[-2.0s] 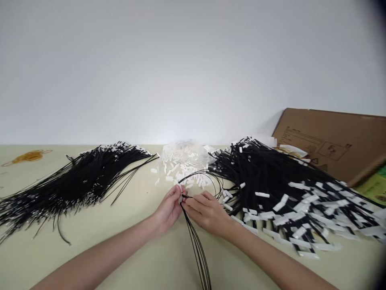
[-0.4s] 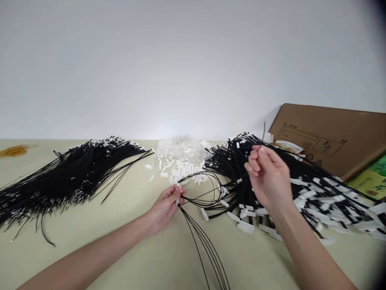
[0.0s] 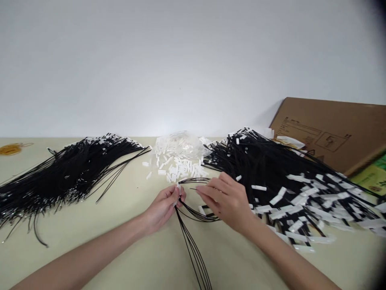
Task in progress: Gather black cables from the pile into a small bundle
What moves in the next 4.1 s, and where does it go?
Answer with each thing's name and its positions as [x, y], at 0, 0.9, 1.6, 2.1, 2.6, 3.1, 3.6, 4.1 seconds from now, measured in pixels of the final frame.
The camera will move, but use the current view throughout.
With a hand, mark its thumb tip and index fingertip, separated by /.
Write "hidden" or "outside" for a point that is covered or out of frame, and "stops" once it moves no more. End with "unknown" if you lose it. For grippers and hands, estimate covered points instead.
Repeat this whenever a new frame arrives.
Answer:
right hand: [202, 190]/[198, 190] [194, 195]/[194, 201] [192, 196]/[191, 203] [182, 211]/[179, 214] [189, 201]/[182, 206] [222, 175]/[215, 171] [200, 195]/[199, 201] [201, 193]/[200, 200]

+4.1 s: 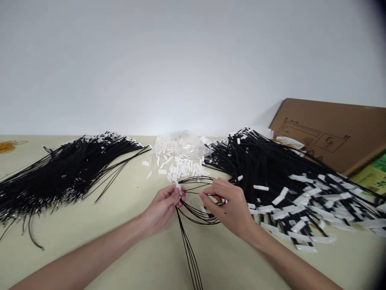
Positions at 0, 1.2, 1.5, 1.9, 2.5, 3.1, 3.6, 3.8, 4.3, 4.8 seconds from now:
bundle of black cables with white connectors: [190, 206] [190, 205] [191, 206] [191, 207] [190, 207] [191, 210] [192, 215] [190, 214] [187, 207] [186, 203]
left hand: [183, 187]/[186, 192] [181, 186]/[186, 190] [184, 188]/[187, 196] [186, 189]/[187, 198] [184, 188]/[188, 196] [185, 191]/[189, 198] [187, 194]/[190, 204] [187, 190]/[189, 198] [182, 185]/[183, 190] [180, 183]/[181, 187]
right hand: [204, 193]/[203, 200] [205, 191]/[196, 196] [197, 194]/[192, 198] [199, 192]/[196, 195] [202, 194]/[199, 198] [201, 195]/[199, 199] [196, 196]/[194, 201] [196, 196]/[192, 196] [188, 208]/[183, 210] [181, 205]/[177, 206]

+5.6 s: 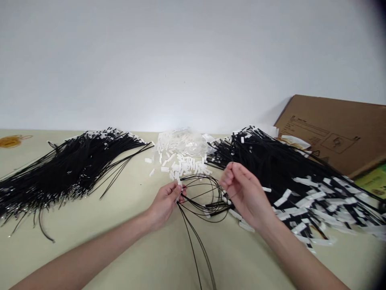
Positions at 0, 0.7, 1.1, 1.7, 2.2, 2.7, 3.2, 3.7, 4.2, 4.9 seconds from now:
bundle of black cables with white connectors: [194, 201] [194, 204] [196, 203] [197, 209] [195, 206] [196, 206] [197, 214] [195, 215] [196, 190] [198, 199]
left hand: [184, 185]/[186, 190] [185, 185]/[188, 192] [184, 184]/[187, 190] [188, 188]/[189, 195] [187, 187]/[189, 194] [188, 186]/[190, 194] [190, 191]/[191, 202] [191, 191]/[193, 199] [184, 186]/[188, 194] [184, 187]/[188, 191]
right hand: [233, 166]/[227, 171] [205, 194]/[202, 194] [206, 192]/[202, 193] [205, 194]/[200, 195] [204, 195]/[201, 197] [206, 193]/[202, 195] [202, 201]/[198, 205] [200, 198]/[194, 202] [191, 217]/[184, 215] [235, 165]/[230, 166]

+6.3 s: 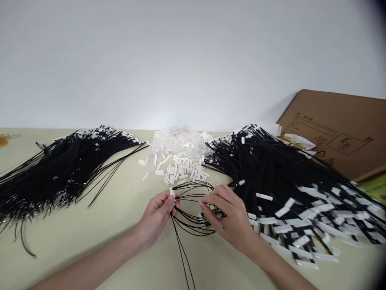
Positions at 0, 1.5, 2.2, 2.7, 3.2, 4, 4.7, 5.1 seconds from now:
bundle of black cables with white connectors: [189, 213] [189, 222] [189, 226] [190, 229] [190, 227] [190, 206] [189, 201] [189, 201]
left hand: [175, 196]/[180, 199] [181, 201]/[185, 208] [182, 202]/[185, 212] [183, 204]/[185, 213] [183, 203]/[185, 211] [172, 192]/[174, 200] [172, 196]/[176, 200] [173, 196]/[177, 200]
right hand: [205, 204]/[202, 206] [194, 213]/[190, 216] [194, 213]/[191, 217] [191, 214]/[189, 219] [191, 213]/[189, 220] [186, 227]/[172, 221] [179, 221]/[171, 225] [178, 225]/[168, 225]

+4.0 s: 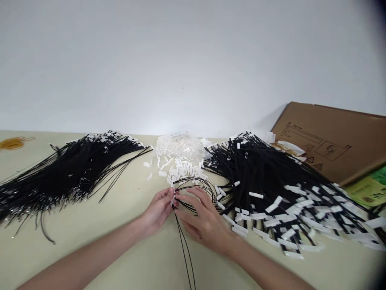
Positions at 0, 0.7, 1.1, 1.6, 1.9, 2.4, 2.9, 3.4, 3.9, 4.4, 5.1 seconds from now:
bundle of black cables with white connectors: [191, 200] [190, 196] [190, 195] [191, 202] [194, 205] [193, 207] [192, 208] [192, 209] stops
left hand: [176, 188]/[177, 195] [176, 190]/[178, 195] [177, 191]/[179, 195] [175, 188]/[177, 191] [180, 191]/[181, 196] [183, 192]/[183, 199] stops
right hand: [188, 217]/[175, 211] [181, 214]/[175, 216] [181, 216]/[172, 216] [233, 165]/[228, 167] [210, 181]/[203, 179] [201, 201]/[196, 201] [201, 201]/[197, 200] [199, 203]/[195, 203] stops

